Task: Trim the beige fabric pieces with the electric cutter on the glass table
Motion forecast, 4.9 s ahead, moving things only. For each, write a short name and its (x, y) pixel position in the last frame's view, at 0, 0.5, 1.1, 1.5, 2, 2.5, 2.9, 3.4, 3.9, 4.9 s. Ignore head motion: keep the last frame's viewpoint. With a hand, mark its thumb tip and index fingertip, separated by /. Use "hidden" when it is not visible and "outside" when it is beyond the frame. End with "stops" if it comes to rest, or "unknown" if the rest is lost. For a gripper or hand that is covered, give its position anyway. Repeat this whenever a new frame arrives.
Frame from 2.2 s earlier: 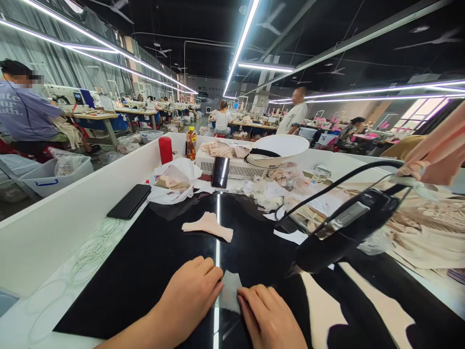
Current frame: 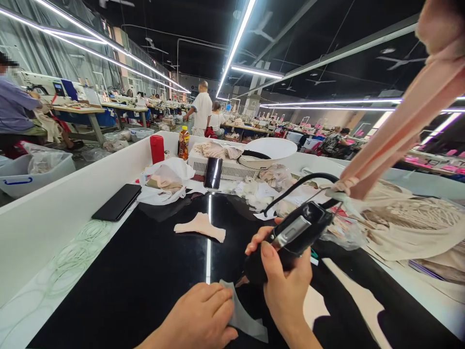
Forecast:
black electric cutter: (289, 239) (281, 240) (282, 239) (283, 239) (274, 238) (269, 236) (293, 243) (339, 277) (331, 272) (322, 269)
translucent gray fabric piece: (240, 312) (239, 312) (239, 311) (239, 311) (239, 312) (238, 311) (239, 311) (240, 306) (241, 305) (228, 280)
left hand: (242, 330)/(232, 310) (242, 327)/(231, 308) (242, 327)/(231, 307) (243, 328)/(232, 308) (243, 330)/(231, 308) (241, 328)/(232, 308) (239, 325)/(237, 305) (239, 326)/(238, 305) (247, 327)/(246, 333) (258, 313)/(249, 329)
right hand: (260, 240)/(277, 227) (254, 238)/(270, 230) (256, 238)/(269, 230) (257, 236)/(271, 227) (251, 236)/(260, 231) (246, 232)/(253, 230) (267, 242)/(280, 229) (313, 271)/(323, 256) (306, 271)/(318, 254) (299, 268)/(314, 261)

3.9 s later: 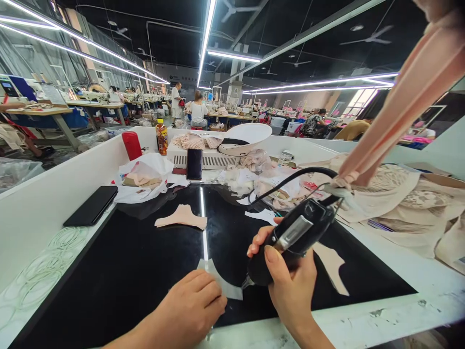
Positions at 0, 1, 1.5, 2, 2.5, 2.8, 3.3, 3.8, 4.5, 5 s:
black electric cutter: (291, 239) (288, 238) (286, 236) (288, 234) (290, 236) (289, 236) (294, 245) (289, 238) (223, 229) (214, 233)
translucent gray fabric piece: (220, 282) (208, 263) (207, 263) (207, 262) (207, 262) (209, 261) (208, 264) (218, 281) (191, 292) (189, 295)
left hand: (225, 300)/(226, 305) (235, 286)/(229, 301) (237, 287)/(233, 299) (236, 288)/(234, 300) (236, 288)/(232, 300) (238, 286)/(235, 298) (238, 291)/(236, 301) (214, 297)/(219, 289) (173, 297)/(179, 296) (172, 297)/(178, 301)
right hand: (266, 241)/(277, 226) (261, 241)/(274, 232) (259, 240)/(271, 235) (260, 239)/(274, 228) (261, 240)/(274, 235) (261, 240)/(274, 229) (263, 247)/(278, 232) (259, 247)/(269, 237) (192, 241)/(208, 223) (185, 245)/(202, 225)

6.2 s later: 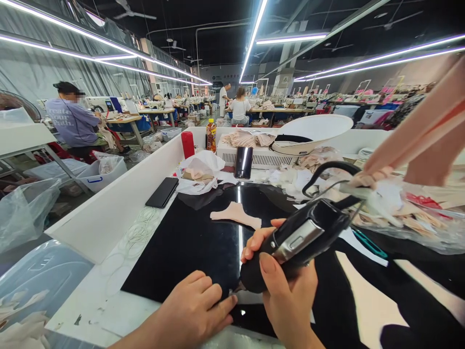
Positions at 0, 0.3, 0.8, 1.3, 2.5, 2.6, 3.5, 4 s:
black electric cutter: (296, 243) (288, 243) (298, 243) (307, 254) (302, 255) stops
translucent gray fabric piece: (249, 298) (246, 296) (240, 295) (235, 292) (235, 294) stops
left hand: (234, 312)/(234, 299) (234, 310)/(235, 298) (222, 297)/(226, 292) (226, 292)/(227, 294) (229, 286)/(228, 297) (226, 284)/(227, 300) (228, 295)/(229, 303) (228, 303)/(232, 303)
right hand: (260, 249)/(276, 228) (252, 248)/(269, 228) (261, 247)/(276, 226) (269, 260)/(283, 236) (263, 262)/(280, 239) (263, 261)/(281, 239) (261, 262)/(278, 250) (265, 260)/(280, 242)

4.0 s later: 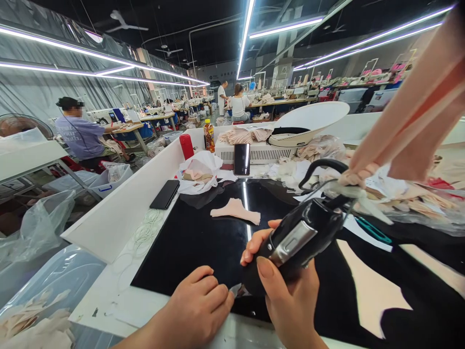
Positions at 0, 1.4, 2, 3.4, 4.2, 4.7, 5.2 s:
black electric cutter: (291, 244) (291, 250) (327, 221) (315, 217) (318, 229) (311, 239) (345, 226)
translucent gray fabric piece: (238, 291) (240, 297) (266, 288) (269, 278) (266, 282) (258, 285) (267, 279)
left hand: (228, 296)/(234, 297) (221, 294)/(227, 294) (237, 285)/(245, 285) (260, 328)/(273, 263) (258, 329)/(276, 261) (257, 330)/(277, 256) (251, 296)/(250, 283)
right hand: (257, 252)/(271, 234) (252, 258)/(269, 236) (281, 227)/(297, 214) (282, 219)/(305, 197) (281, 229)/(304, 206) (271, 241)/(291, 214) (302, 226)/(332, 202)

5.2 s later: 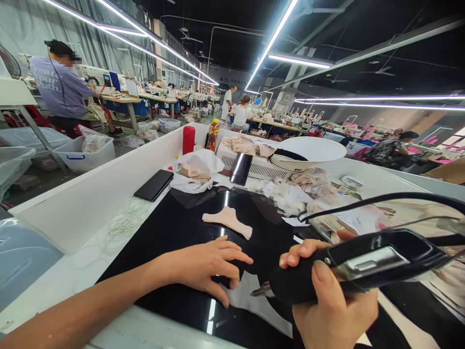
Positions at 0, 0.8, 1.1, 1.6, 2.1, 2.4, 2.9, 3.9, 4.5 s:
black electric cutter: (356, 265) (355, 261) (347, 259) (335, 256) (335, 258) (332, 259) (330, 265) (350, 298) (387, 308)
translucent gray fabric piece: (249, 295) (238, 280) (239, 281) (241, 281) (240, 284) (240, 288) (238, 290) (238, 289) (245, 296)
left hand: (230, 311)/(232, 297) (215, 252)/(220, 252) (228, 269)/(230, 267) (240, 307)/(252, 279) (237, 337)/(254, 283) (240, 341)/(257, 283) (237, 344)/(256, 285) (234, 341)/(256, 289) (241, 289)/(246, 293)
right hand: (313, 255)/(342, 237) (314, 249)/(342, 238) (309, 248)/(335, 238) (298, 245)/(319, 246) (296, 249)/(317, 248) (294, 249)/(315, 249) (291, 255)/(323, 240) (303, 290)/(328, 260) (331, 287)/(366, 267)

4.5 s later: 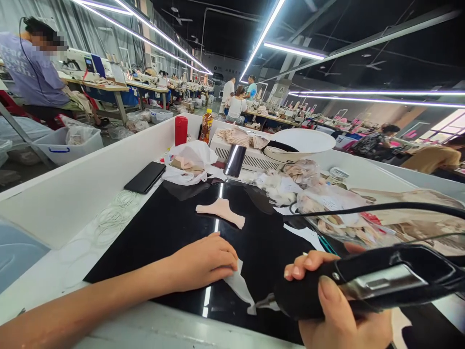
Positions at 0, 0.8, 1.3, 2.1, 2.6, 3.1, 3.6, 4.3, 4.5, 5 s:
black electric cutter: (363, 282) (350, 283) (348, 286) (343, 253) (334, 258) (327, 262) (318, 268) (323, 262) (365, 264) (352, 262)
translucent gray fabric piece: (237, 280) (243, 304) (241, 303) (248, 273) (245, 272) (241, 273) (237, 275) (240, 275) (243, 274) (245, 274)
left hand: (233, 274)/(237, 278) (243, 312)/(244, 305) (238, 309)/(242, 302) (238, 301)/(243, 294) (233, 310)/(243, 294) (235, 322)/(243, 293) (233, 326)/(242, 294) (232, 325)/(243, 294) (239, 310)/(232, 293) (237, 308)/(246, 294)
right hand: (315, 267)/(347, 248) (304, 270)/(334, 247) (303, 275)/(331, 249) (300, 241)/(335, 230) (290, 247)/(323, 231) (284, 252)/(316, 233) (275, 256)/(303, 236) (283, 252)/(310, 233) (313, 246)/(352, 233) (306, 249)/(340, 237)

